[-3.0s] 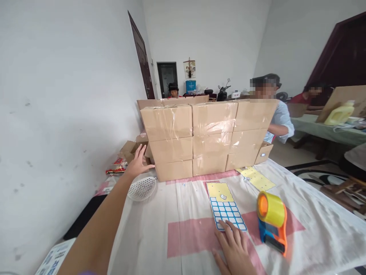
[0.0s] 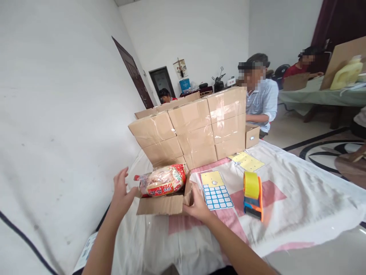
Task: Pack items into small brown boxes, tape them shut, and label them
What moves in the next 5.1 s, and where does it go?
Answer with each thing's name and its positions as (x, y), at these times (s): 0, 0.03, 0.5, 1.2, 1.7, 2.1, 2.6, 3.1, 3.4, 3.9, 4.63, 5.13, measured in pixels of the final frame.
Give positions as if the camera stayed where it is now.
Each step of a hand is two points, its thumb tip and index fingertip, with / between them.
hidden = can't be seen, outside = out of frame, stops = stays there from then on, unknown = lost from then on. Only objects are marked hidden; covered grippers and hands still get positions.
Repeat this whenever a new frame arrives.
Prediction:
small brown cardboard box: (163, 197) (163, 198) (164, 195) (171, 199) (178, 202) (178, 201) (177, 202) (176, 206) (179, 200) (177, 199) (176, 206) (175, 208)
red and clear snack bag: (162, 180) (162, 180) (173, 187) (179, 191) (179, 191) (179, 191) (179, 191) (179, 191) (182, 194) (174, 193) hidden hidden
left hand: (140, 185)/(133, 170) (141, 184)/(137, 170) (172, 183)/(177, 180) (157, 224)/(156, 201) (157, 198)/(152, 189) (181, 210)/(176, 192) (181, 213)/(174, 200) (182, 226)/(183, 221) (185, 194)/(187, 189) (165, 206)/(162, 192) (189, 212)/(186, 191) (188, 212)/(185, 191)

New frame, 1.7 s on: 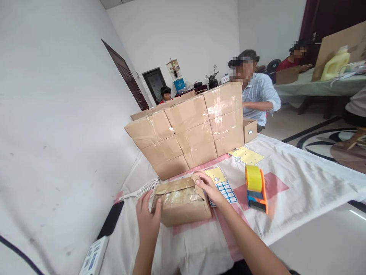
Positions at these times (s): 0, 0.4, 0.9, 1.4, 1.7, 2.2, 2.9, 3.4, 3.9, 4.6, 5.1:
small brown cardboard box: (182, 202) (181, 200) (181, 202) (180, 206) (182, 199) (181, 198) (180, 205) (179, 207) (175, 213) stops
orange and blue tape dispenser with yellow tape: (256, 188) (256, 188) (256, 188) (256, 188) (256, 188) (256, 188) (256, 188) (257, 188) (258, 196) (237, 226) (231, 234)
left hand: (159, 199)/(154, 190) (185, 209)/(179, 191) (186, 212)/(177, 199) (187, 225)/(188, 220) (188, 193)/(190, 187) (169, 206)/(164, 192) (193, 210)/(189, 190) (192, 210)/(188, 190) (225, 225)/(224, 218) (235, 255)/(228, 239) outside/(230, 273)
right hand: (197, 182)/(193, 177) (201, 181)/(197, 176) (200, 182)/(195, 176) (199, 184)/(195, 177) (201, 183)/(195, 178) (197, 187)/(193, 175) (202, 183)/(197, 174) (264, 178)/(272, 174) (260, 195)/(253, 187) (244, 224)/(239, 225) (245, 225)/(236, 232)

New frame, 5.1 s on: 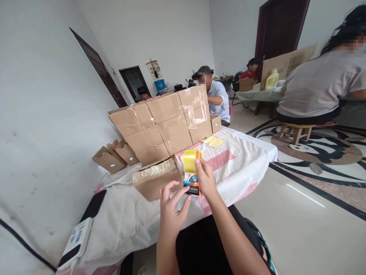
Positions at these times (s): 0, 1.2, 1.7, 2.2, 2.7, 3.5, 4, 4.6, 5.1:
orange and blue tape dispenser with yellow tape: (192, 172) (191, 176) (191, 175) (192, 173) (194, 170) (189, 177) (195, 172) (193, 180) (211, 166)
left hand: (187, 195)/(189, 188) (182, 197)/(187, 193) (181, 196)/(185, 197) (177, 190)/(178, 185) (189, 190)/(178, 187) (186, 217)/(180, 224) (195, 243)/(185, 242) (196, 235)/(197, 241) (144, 230)/(145, 234)
right hand: (196, 160)/(193, 168) (193, 160)/(195, 172) (195, 159)/(195, 171) (197, 159)/(198, 171) (203, 159)/(199, 170) (196, 161)/(192, 171) (202, 157)/(199, 166) (194, 161)/(192, 172) (222, 151)/(213, 157)

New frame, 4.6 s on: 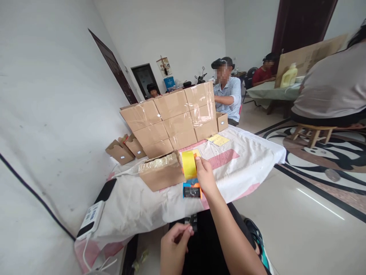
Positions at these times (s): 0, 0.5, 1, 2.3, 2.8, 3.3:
orange and blue tape dispenser with yellow tape: (192, 173) (211, 161) hidden (204, 156) stops
left hand: (192, 223)/(192, 228) (146, 214)/(148, 217) (142, 195)/(145, 206) (153, 201)/(156, 211) (147, 166)/(141, 164) (148, 167)/(138, 165)
right hand: (194, 155)/(192, 166) (221, 147)/(213, 153) unknown

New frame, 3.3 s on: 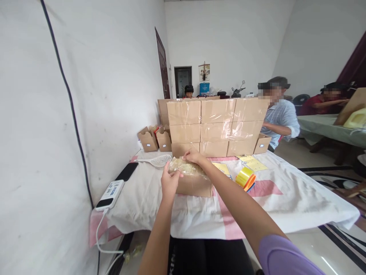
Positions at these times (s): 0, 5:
small brown cardboard box: (192, 178) (270, 150)
left hand: (180, 169)/(168, 162) (175, 174)/(173, 179)
right hand: (184, 160)/(184, 161) (276, 154)/(277, 157)

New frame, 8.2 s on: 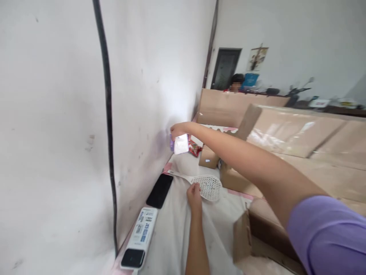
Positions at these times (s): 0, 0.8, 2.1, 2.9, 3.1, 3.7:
small brown cardboard box: (269, 241) (269, 241) (269, 251) (283, 271) stops
purple packet: (180, 143) (301, 246) outside hidden hidden hidden
left hand: (198, 182)/(198, 191) (205, 188)/(205, 193) (244, 214)/(239, 203) (271, 245)/(253, 227) (266, 244)/(257, 226) (274, 264)/(260, 230)
right hand: (173, 136)/(173, 134) outside outside outside outside/(365, 268) outside/(363, 269)

